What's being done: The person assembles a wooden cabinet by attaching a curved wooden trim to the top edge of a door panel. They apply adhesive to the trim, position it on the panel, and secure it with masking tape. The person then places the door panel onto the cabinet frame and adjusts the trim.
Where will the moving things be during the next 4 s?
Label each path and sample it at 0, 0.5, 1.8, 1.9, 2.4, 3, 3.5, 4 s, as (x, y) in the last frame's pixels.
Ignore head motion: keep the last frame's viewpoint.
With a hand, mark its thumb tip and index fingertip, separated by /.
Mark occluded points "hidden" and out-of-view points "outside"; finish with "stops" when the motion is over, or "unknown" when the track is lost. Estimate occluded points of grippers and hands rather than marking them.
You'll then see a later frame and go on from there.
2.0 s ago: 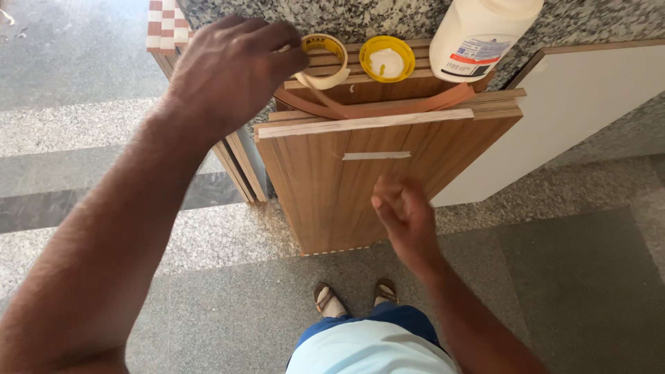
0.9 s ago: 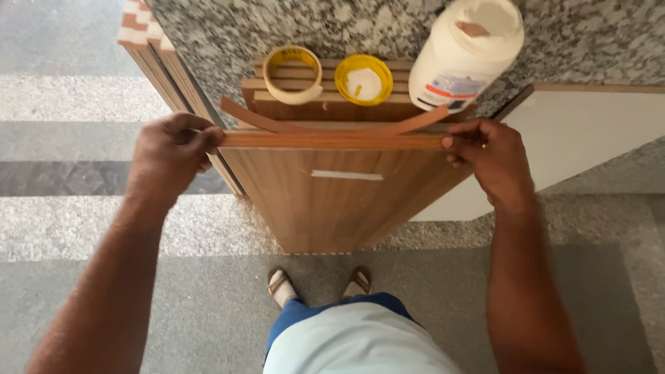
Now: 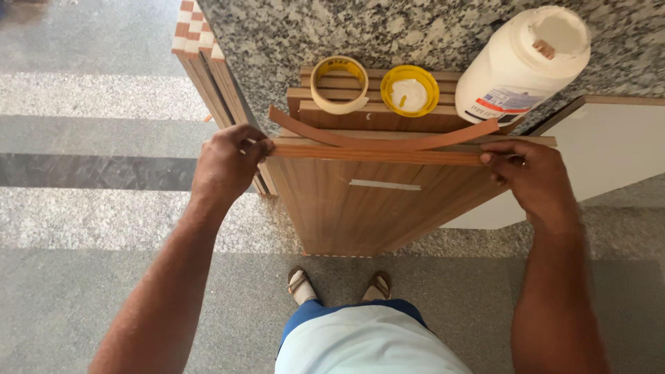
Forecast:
left hand: (270, 143)/(264, 143) (369, 194)/(362, 146) (311, 187)/(299, 150) (312, 187)/(298, 149) (317, 186)/(298, 148) (285, 163)/(284, 146) (385, 210)/(382, 158) (314, 188)/(283, 150)
right hand: (483, 159)/(485, 151) (387, 190)/(390, 149) (428, 200)/(447, 153) (451, 196)/(477, 150) (434, 186)/(456, 152) (471, 171)/(474, 155) stops

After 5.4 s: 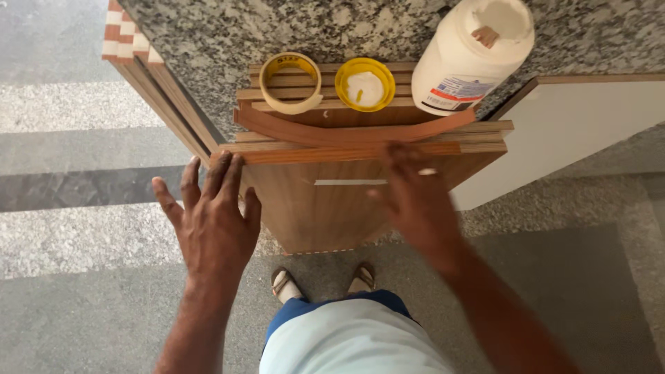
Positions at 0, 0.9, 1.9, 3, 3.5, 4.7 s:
orange wood-grain trim strip: (335, 154) (340, 152) (339, 151) (341, 195) (344, 221) (324, 240)
wooden door panel: (330, 204) (330, 204) (330, 204) (286, 301) (238, 341) (202, 367)
masking tape roll: (290, 83) (290, 83) (295, 81) (211, 247) (217, 255) (239, 282)
left hand: (249, 191)/(236, 156) (236, 169)/(232, 148) (302, 111)/(296, 79) (237, 246)/(214, 234) (240, 271)/(231, 254) (250, 281)/(254, 282)
right hand: (373, 194)/(388, 146) (440, 162)/(446, 142) (399, 195)/(414, 192) (361, 213)/(354, 184) (342, 251)/(340, 200) (243, 212)/(254, 202)

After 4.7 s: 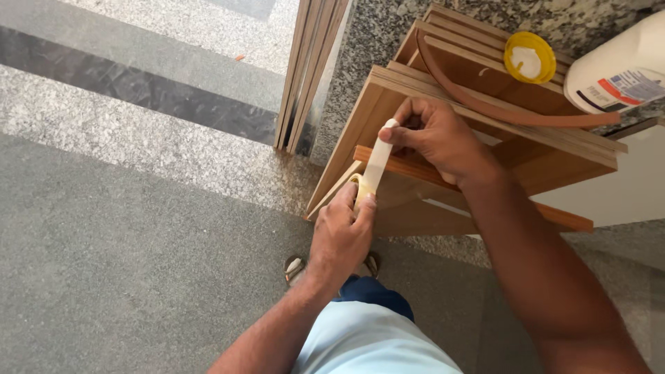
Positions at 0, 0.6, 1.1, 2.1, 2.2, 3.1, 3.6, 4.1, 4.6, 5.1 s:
orange wood-grain trim strip: (449, 182) (446, 190) (445, 190) (478, 194) (476, 194) (455, 191) (445, 192) (445, 182) (435, 183) (435, 183)
wooden door panel: (421, 210) (419, 216) (420, 216) (410, 218) (411, 219) (417, 211) (443, 224) stops
masking tape roll: (359, 192) (358, 195) (359, 198) (360, 199) (360, 199) (430, 257) (539, 259) (546, 258) (521, 247) (519, 243)
left hand: (369, 195)/(362, 200) (363, 195)/(362, 205) (361, 181)/(360, 212) (361, 175)/(365, 206) (361, 176)/(365, 206) (432, 279)/(438, 266) (544, 274)/(544, 274) (575, 273)/(559, 278) (531, 248)/(529, 258) (528, 243)/(530, 256)
right hand: (384, 133)/(393, 129) (378, 133)/(388, 131) (366, 151)/(374, 154) (363, 171)/(374, 157) (361, 176)/(376, 162) (461, 214)/(474, 192) (558, 257)/(546, 221) (568, 209)/(555, 207) (554, 188)/(546, 186) (546, 177)/(546, 177)

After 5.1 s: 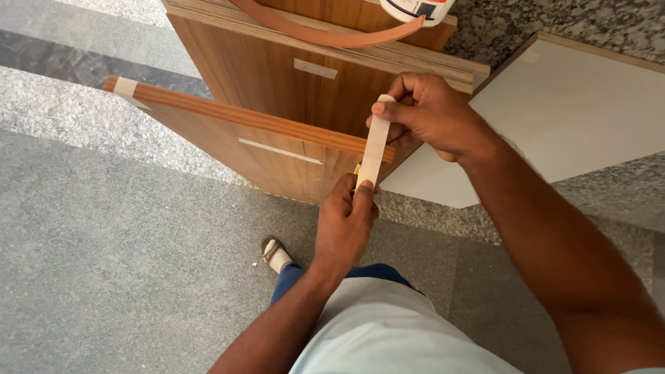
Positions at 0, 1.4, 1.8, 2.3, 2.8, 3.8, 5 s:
orange wood-grain trim strip: (253, 118) (255, 115) (257, 115) (233, 127) (285, 135) (276, 138) (268, 148)
wooden door panel: (270, 159) (271, 158) (271, 159) (244, 181) (231, 168) (252, 168) (226, 179)
masking tape roll: (362, 183) (361, 199) (380, 226) (214, 160) (183, 160) (203, 165) (226, 169)
left hand: (367, 182)/(375, 197) (360, 166)/(376, 187) (376, 195)/(390, 213) (235, 181)/(251, 174) (185, 157)/(200, 169) (197, 141)/(217, 168) (218, 160)/(235, 175)
right hand: (380, 104)/(388, 106) (361, 165)/(370, 148) (360, 167)/(369, 150) (222, 168)/(216, 114) (180, 89)/(198, 98) (206, 104)/(225, 107) (194, 147)/(216, 124)

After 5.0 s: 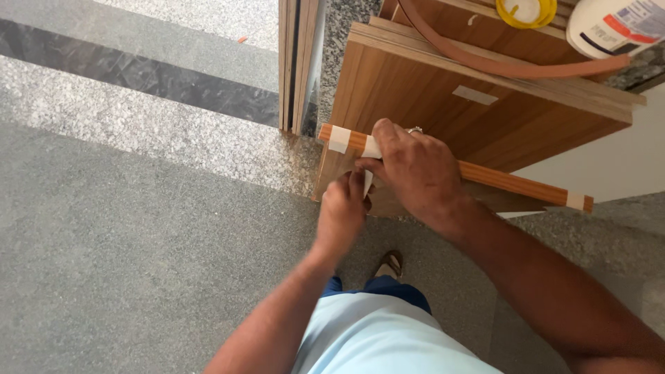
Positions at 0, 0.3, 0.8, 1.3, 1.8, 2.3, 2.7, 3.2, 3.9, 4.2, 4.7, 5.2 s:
orange wood-grain trim strip: (462, 170) (476, 165) (446, 174) (446, 174) (443, 178) (450, 172) (450, 163) (451, 158) (451, 158) (438, 167) (452, 157) (449, 150)
wooden door panel: (393, 197) (394, 190) (424, 201) (424, 201) (420, 202) (421, 204) (391, 185) (399, 183) (399, 183) (398, 185) (404, 179) (415, 181)
masking tape roll: (366, 185) (381, 216) (392, 197) (390, 195) (392, 204) (392, 202) (405, 226) (435, 203) (423, 193) (422, 199) (421, 196) (429, 220)
left hand: (363, 176)/(371, 191) (389, 222)/(389, 222) (403, 199)/(405, 223) (397, 200)/(405, 218) (393, 182)/(399, 207) (393, 177)/(399, 203) (397, 188)/(409, 205) (452, 213)/(451, 223) (428, 190)/(436, 208) (423, 180)/(427, 208) (422, 173)/(427, 201) (438, 200)/(442, 217)
right hand: (360, 165)/(386, 143) (368, 170)/(377, 121) (413, 138)/(413, 140) (408, 134)/(414, 139) (392, 153)/(382, 150) (396, 179)/(416, 162) (394, 173)/(423, 153) (444, 180)/(450, 172) (433, 137)/(437, 138) (420, 155)/(407, 162) (428, 173)/(445, 155) (426, 171)/(443, 137)

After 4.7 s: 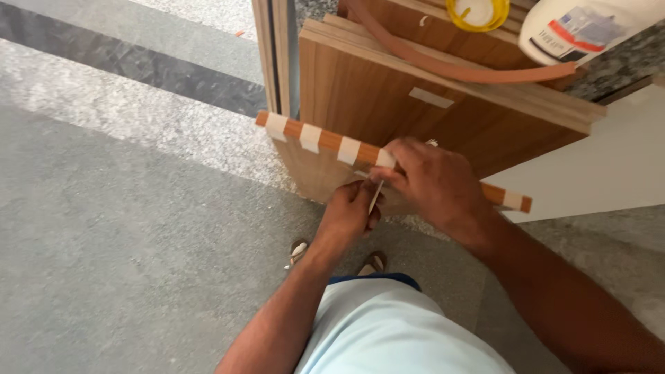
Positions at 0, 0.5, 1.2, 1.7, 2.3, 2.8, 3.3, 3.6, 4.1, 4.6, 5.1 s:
orange wood-grain trim strip: (387, 159) (392, 152) (386, 159) (387, 156) (401, 154) (405, 150) (435, 143) (451, 147) (451, 147) (451, 147) (429, 169)
wooden door panel: (348, 179) (362, 182) (368, 186) (367, 182) (373, 180) (377, 180) (401, 180) (406, 182) (406, 182) (406, 182) (395, 194)
masking tape roll: (374, 197) (386, 222) (402, 199) (403, 201) (402, 201) (408, 228) (445, 216) (432, 191) (428, 192) (427, 202) (427, 217)
left hand: (375, 174)/(381, 203) (395, 202)/(400, 219) (413, 199)/(416, 220) (405, 182)/(409, 211) (403, 177)/(407, 207) (409, 195)/(422, 208) (455, 231)/(454, 239) (444, 192)/(446, 213) (434, 195)/(444, 212) (433, 198)/(440, 222) (429, 196)/(430, 226)
right hand: (373, 174)/(393, 157) (375, 172)/(393, 139) (428, 132)/(428, 134) (406, 150)/(406, 158) (410, 180)/(424, 161) (402, 175)/(429, 153) (465, 185)/(462, 175) (469, 123)/(464, 124) (451, 132)/(457, 133) (438, 152)/(444, 157) (439, 156)/(421, 157)

